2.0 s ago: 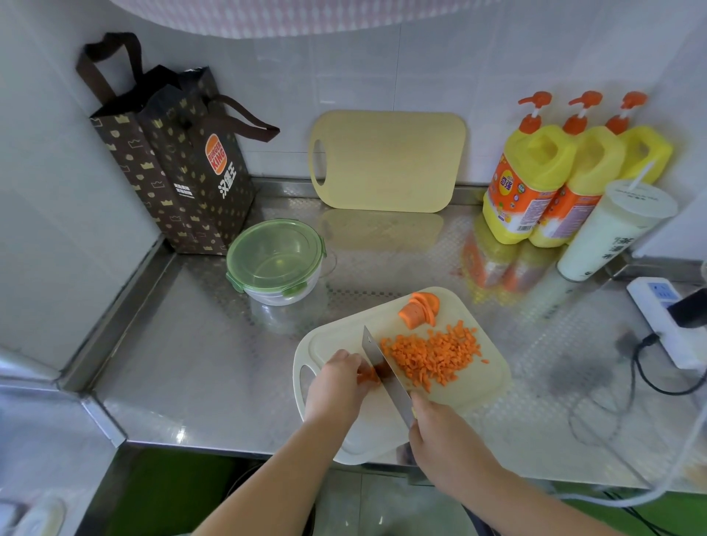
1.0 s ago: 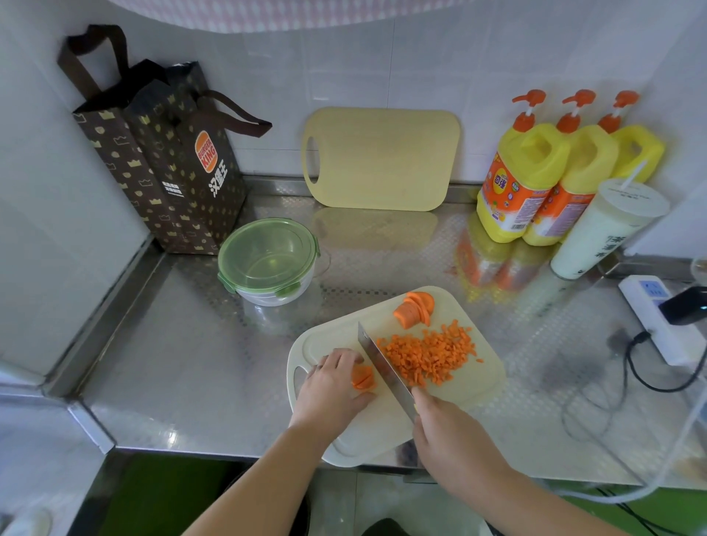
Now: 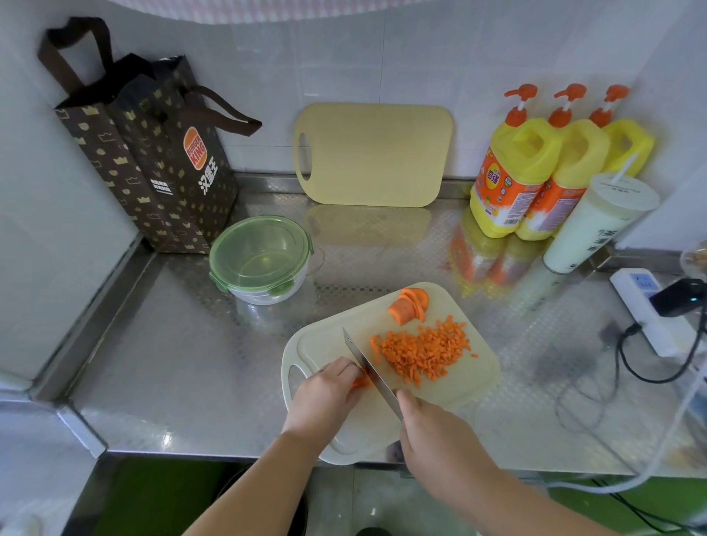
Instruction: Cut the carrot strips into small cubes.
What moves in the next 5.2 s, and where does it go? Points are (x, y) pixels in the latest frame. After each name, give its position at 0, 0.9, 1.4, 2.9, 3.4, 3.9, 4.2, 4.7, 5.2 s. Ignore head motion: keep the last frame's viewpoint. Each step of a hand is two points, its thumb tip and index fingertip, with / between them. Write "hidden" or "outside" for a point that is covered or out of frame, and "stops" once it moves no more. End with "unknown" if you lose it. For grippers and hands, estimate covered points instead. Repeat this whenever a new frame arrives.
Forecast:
kitchen knife: (374, 376) (379, 368) (376, 369) (365, 374) (361, 373) (365, 368) (358, 373) (354, 369) (352, 382)
left hand: (360, 390)/(360, 384) (360, 383)/(359, 377) (362, 373)/(361, 374) (352, 384)/(350, 378) (350, 377)/(352, 377) (349, 380)/(351, 375) (348, 376)/(347, 372) (348, 370)/(350, 370) (322, 371)/(327, 362)
right hand: (404, 415)/(391, 394) (408, 405)/(396, 376) (409, 405)/(395, 366) (399, 414)/(385, 383) (394, 422)/(383, 374) (397, 401)/(384, 366) (388, 422)/(379, 374) (384, 422)/(378, 383) (386, 409)/(371, 383)

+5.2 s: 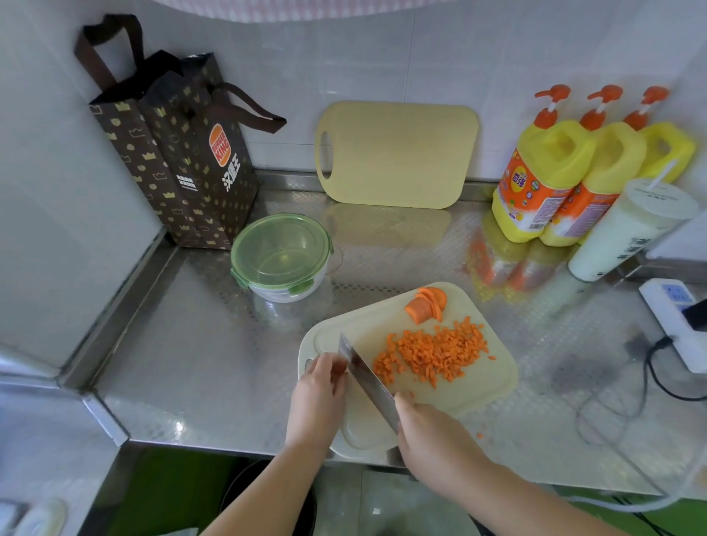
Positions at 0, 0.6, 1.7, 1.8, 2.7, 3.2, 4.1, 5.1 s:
kitchen knife: (371, 385) (413, 365) (468, 310) (471, 295) (478, 285) (480, 286) (388, 349) (393, 352)
stack of carrot slices: (418, 309) (418, 309) (418, 309) (418, 309) (416, 314) (416, 315) (347, 364) (369, 366)
left hand: (340, 372)/(346, 363) (332, 332)/(355, 326) (377, 307)/(390, 300) (393, 307)/(407, 297) (399, 333)/(412, 316) (397, 333)/(409, 315) (352, 359)/(347, 373) (373, 373)/(376, 371)
right hand: (405, 414)/(390, 386) (496, 403)/(453, 375) (510, 329)/(486, 331) (511, 324)/(506, 332) (512, 313)/(519, 319) (513, 313)/(521, 320) (422, 372)/(405, 366) (422, 380)/(414, 380)

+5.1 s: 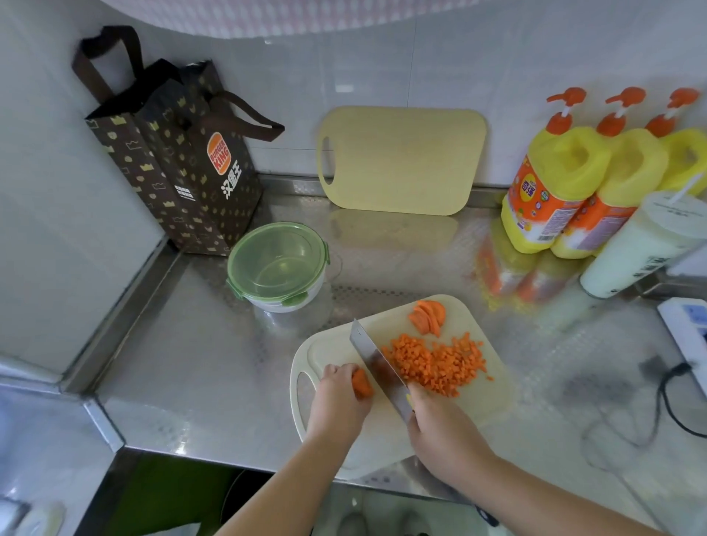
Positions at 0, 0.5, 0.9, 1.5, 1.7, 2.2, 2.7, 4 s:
kitchen knife: (383, 371) (377, 373) (376, 374) (390, 360) (380, 363) (372, 375) (371, 371) (366, 375)
left hand: (363, 391)/(366, 389) (362, 373)/(372, 373) (363, 383)/(372, 375) (364, 376)/(376, 381) (365, 374)/(370, 375) (370, 378)/(372, 376) (369, 375)/(366, 373) (364, 374)/(364, 370)
right hand: (411, 403)/(404, 401) (405, 416)/(390, 394) (401, 415)/(392, 396) (414, 394)/(405, 389) (411, 400)/(395, 375) (410, 426)/(389, 384) (411, 426)/(395, 397) (405, 432)/(391, 383)

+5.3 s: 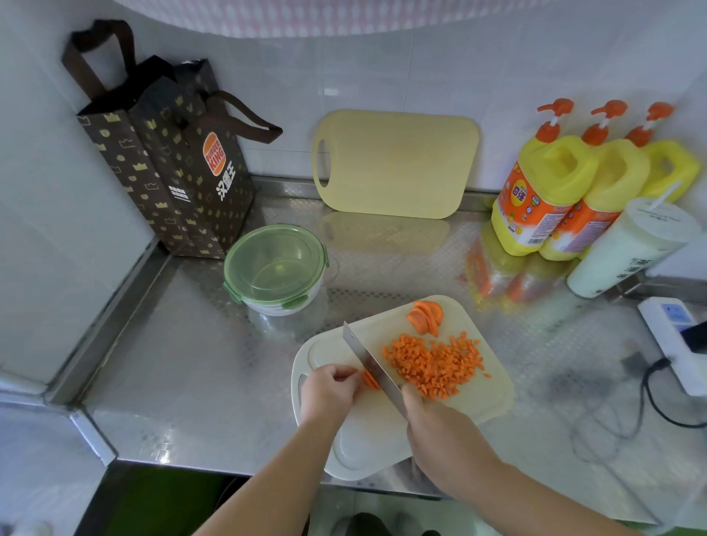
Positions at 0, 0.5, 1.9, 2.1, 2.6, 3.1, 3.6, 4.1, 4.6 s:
kitchen knife: (377, 371) (367, 390) (395, 379) (392, 388) (395, 382) (398, 378) (396, 376) (391, 375) (395, 367)
stack of carrot slices: (370, 379) (369, 382) (370, 399) (368, 403) (376, 392) stops
left hand: (355, 373)/(358, 371) (333, 337)/(366, 346) (371, 402)/(365, 385) (372, 408)/(363, 382) (377, 388)/(372, 380) (383, 387)/(376, 375) (378, 392)/(377, 379) (376, 393)/(372, 380) (377, 391)/(374, 371)
right hand: (418, 407)/(401, 381) (450, 486)/(415, 432) (425, 407)/(435, 421) (422, 416)/(422, 426) (425, 409)/(422, 418) (424, 406)/(424, 413) (424, 408)/(423, 413) (419, 407)/(407, 396) (424, 398)/(412, 376)

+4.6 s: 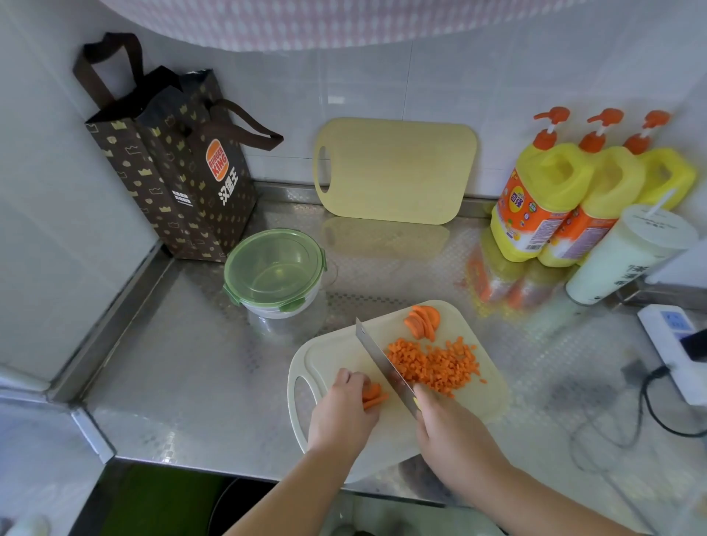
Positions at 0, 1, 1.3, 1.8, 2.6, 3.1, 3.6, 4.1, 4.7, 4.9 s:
kitchen knife: (389, 369) (391, 383) (389, 386) (384, 386) (386, 386) (379, 387) (384, 380) (378, 390) (381, 382) (380, 382)
left hand: (372, 394)/(369, 374) (384, 398)/(374, 382) (383, 401)/(376, 389) (382, 406)/(375, 399) (377, 397)/(368, 387) (370, 392)/(372, 389) (371, 395)/(372, 393) (365, 398)/(370, 398) stops
right hand: (417, 401)/(405, 378) (424, 420)/(409, 399) (423, 423)/(407, 403) (427, 437)/(407, 400) (429, 428)/(411, 394) (426, 441)/(404, 393) (419, 423)/(409, 402) (418, 439)/(402, 406) (413, 419)/(408, 399) (417, 420)/(406, 394)

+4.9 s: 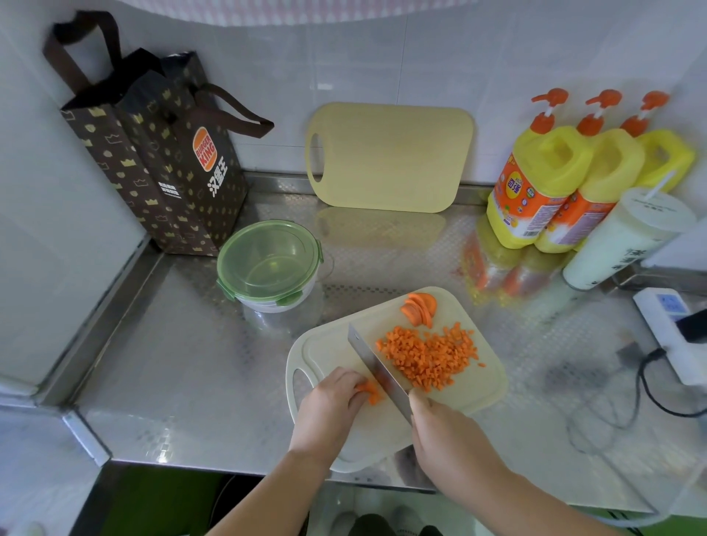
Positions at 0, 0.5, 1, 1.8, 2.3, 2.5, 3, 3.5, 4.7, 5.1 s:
kitchen knife: (382, 375) (374, 381) (381, 372) (368, 383) (384, 370) (370, 396) (399, 366) (432, 373) (444, 371) (480, 296)
pile of diced carrot: (429, 355) (429, 355) (429, 355) (429, 355) (429, 355) (429, 355) (436, 349) (432, 340) (422, 347) (425, 356)
left hand: (364, 389)/(370, 387) (364, 389)/(367, 389) (364, 386)/(370, 388) (358, 380)/(362, 379) (348, 385)/(363, 385) (317, 375)/(322, 372) (323, 383)/(329, 372) (373, 359)/(407, 355) (383, 300)/(400, 298) (408, 316)/(415, 307)
right hand: (421, 412)/(408, 385) (413, 428)/(399, 389) (414, 408)/(407, 378) (406, 430)/(394, 399) (412, 405)/(407, 390) (404, 431)/(403, 431) (427, 390)/(433, 398) (519, 422)/(471, 382) (517, 402)/(489, 378) (515, 330)/(496, 316)

